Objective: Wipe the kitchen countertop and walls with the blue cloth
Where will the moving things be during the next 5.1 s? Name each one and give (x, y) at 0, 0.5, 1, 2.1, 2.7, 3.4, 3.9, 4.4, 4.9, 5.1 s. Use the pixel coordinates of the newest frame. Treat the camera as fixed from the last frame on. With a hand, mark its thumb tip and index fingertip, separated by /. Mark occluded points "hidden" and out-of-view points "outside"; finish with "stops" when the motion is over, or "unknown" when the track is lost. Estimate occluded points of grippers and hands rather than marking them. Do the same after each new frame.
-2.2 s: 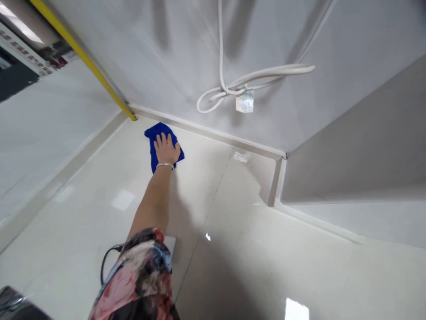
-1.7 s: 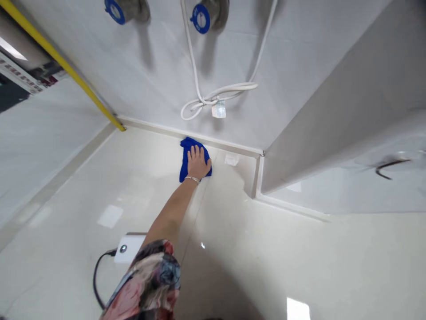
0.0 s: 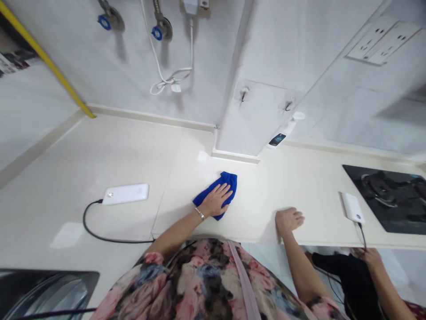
blue cloth: (218, 195) (202, 194) (187, 171) (199, 147) (200, 141) (198, 159) (206, 180) (210, 193) (212, 179) (211, 179)
left hand: (227, 206)/(232, 193) (213, 200)/(217, 188) (198, 173)/(196, 163) (208, 148)/(206, 142) (210, 142)/(211, 136) (209, 161)/(207, 152) (218, 185)/(218, 173) (221, 201)/(224, 188) (222, 184)/(223, 173) (222, 183)/(223, 172)

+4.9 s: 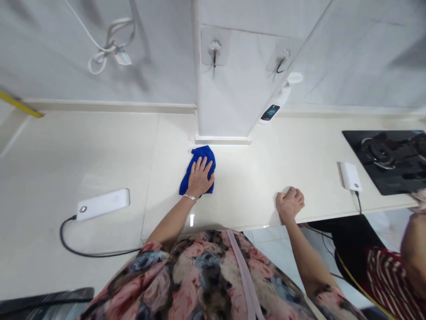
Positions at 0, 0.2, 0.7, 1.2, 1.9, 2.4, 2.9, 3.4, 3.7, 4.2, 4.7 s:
blue cloth: (199, 171) (197, 171) (196, 186) (194, 184) (175, 165) (183, 181) (189, 186) (188, 163) (195, 180) (224, 201) (201, 214)
left hand: (211, 175)/(211, 162) (210, 174)/(210, 161) (208, 191)/(208, 176) (206, 188)/(207, 174) (188, 165)/(184, 154) (197, 182)/(190, 169) (203, 189)/(198, 173) (202, 163)/(194, 152) (209, 181)/(202, 168) (238, 207)/(233, 189) (212, 217)/(210, 202)

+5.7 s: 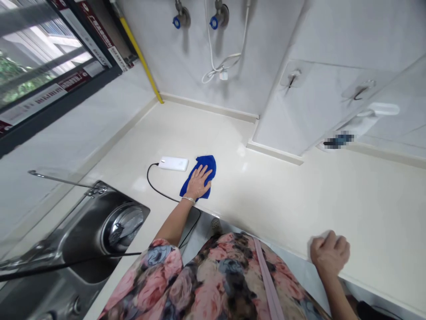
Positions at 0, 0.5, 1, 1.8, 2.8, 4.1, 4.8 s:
blue cloth: (200, 177) (205, 167) (208, 157) (211, 147) (255, 172) (274, 173) (278, 182)
left hand: (209, 181)/(211, 170) (216, 170)/(214, 159) (218, 159)/(215, 149) (223, 151)/(217, 141) (267, 181)/(262, 167) (282, 185)/(289, 176) (283, 198)/(292, 186)
right hand: (317, 239)/(326, 230) (317, 239)/(326, 231) (319, 238)/(330, 229) (322, 236)/(331, 231) stops

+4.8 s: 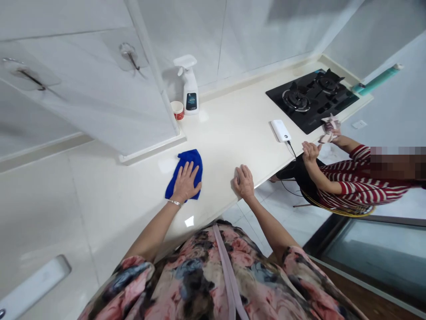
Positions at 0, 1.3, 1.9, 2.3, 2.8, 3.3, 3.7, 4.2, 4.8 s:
blue cloth: (186, 175) (220, 184) (161, 185) (129, 200) (122, 205) (118, 204) (106, 196) (100, 183) (104, 188)
left hand: (199, 182)/(197, 167) (230, 192)/(234, 180) (173, 184)/(171, 172) (144, 196)/(136, 186) (136, 199)/(125, 191) (131, 196)/(119, 189) (121, 186)/(107, 181) (116, 175)/(100, 171) (121, 180)/(107, 175)
right hand: (236, 178)/(235, 169) (243, 178)/(239, 173) stops

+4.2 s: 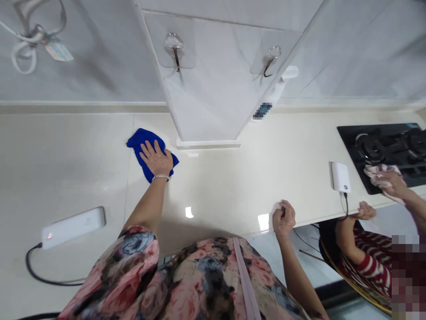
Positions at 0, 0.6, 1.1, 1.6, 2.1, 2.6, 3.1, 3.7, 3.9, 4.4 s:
blue cloth: (151, 153) (154, 160) (164, 183) (182, 207) (182, 207) (164, 188) (157, 163) (157, 132) (156, 129) (155, 157)
left hand: (166, 151)/(155, 141) (169, 157)/(159, 147) (177, 179)/(168, 167) (195, 205)/(188, 190) (192, 206)/(190, 191) (177, 184)/(169, 172) (171, 160)/(166, 149) (171, 131)/(168, 122) (171, 129)/(169, 120) (169, 154)/(163, 144)

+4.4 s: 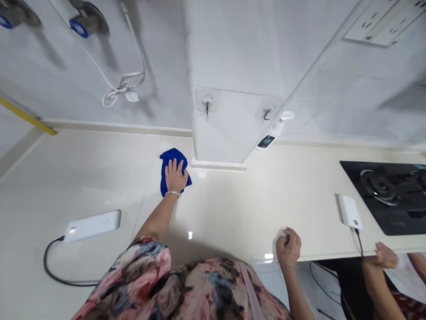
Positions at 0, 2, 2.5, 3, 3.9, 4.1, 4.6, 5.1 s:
blue cloth: (174, 171) (152, 193) (124, 185) (130, 188) (129, 196) (137, 186) (121, 174) (59, 195)
left hand: (185, 170)/(182, 161) (169, 190)/(171, 179) (162, 180)/(159, 169) (218, 260)/(224, 253) outside outside outside outside

